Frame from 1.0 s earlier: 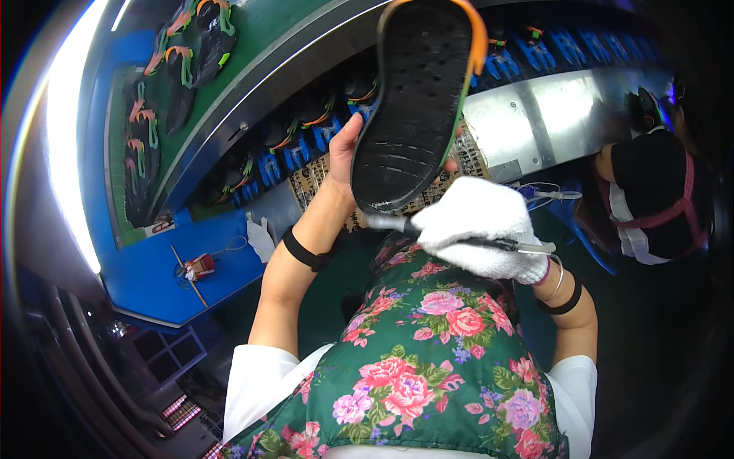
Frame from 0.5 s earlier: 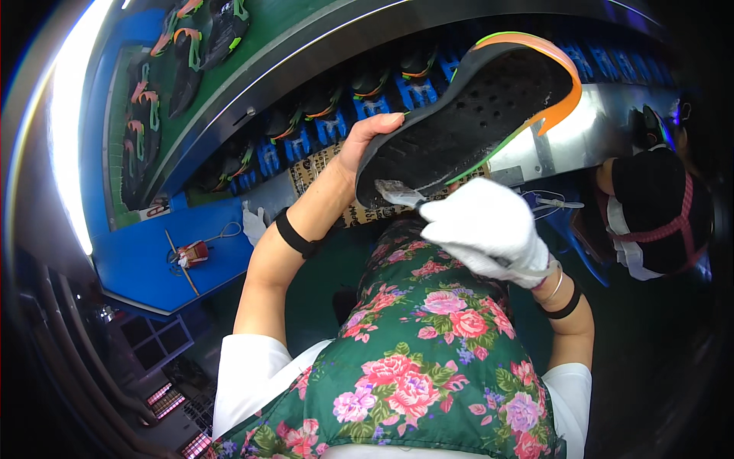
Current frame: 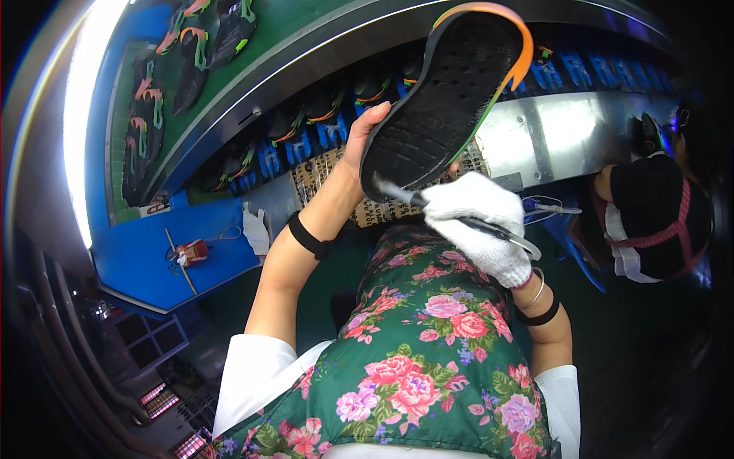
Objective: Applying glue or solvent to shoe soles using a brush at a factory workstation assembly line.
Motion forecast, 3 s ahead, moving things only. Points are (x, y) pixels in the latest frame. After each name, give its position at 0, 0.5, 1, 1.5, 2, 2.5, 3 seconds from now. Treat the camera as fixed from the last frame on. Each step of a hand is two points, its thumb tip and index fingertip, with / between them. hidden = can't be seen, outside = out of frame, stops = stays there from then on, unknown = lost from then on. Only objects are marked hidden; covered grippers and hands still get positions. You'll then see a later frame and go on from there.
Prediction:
black shoe sole with orange trim: (443, 106) (442, 147) (404, 111) (271, 24) (278, 20) hidden hidden
glue brush with black handle: (438, 207) (514, 112) (448, 226) (482, 179) (487, 167) (493, 144) (493, 142)
left hand: (381, 100)/(439, 108) (403, 134)/(462, 147) (357, 107)/(427, 106) (220, 32)/outside (257, 32)/(306, 10) outside outside
right hand: (435, 222)/(438, 214) (509, 131)/(504, 107) (440, 234)/(436, 221) (489, 184)/(488, 169) (487, 168)/(487, 156) (491, 141)/(493, 133) (492, 145)/(491, 140)

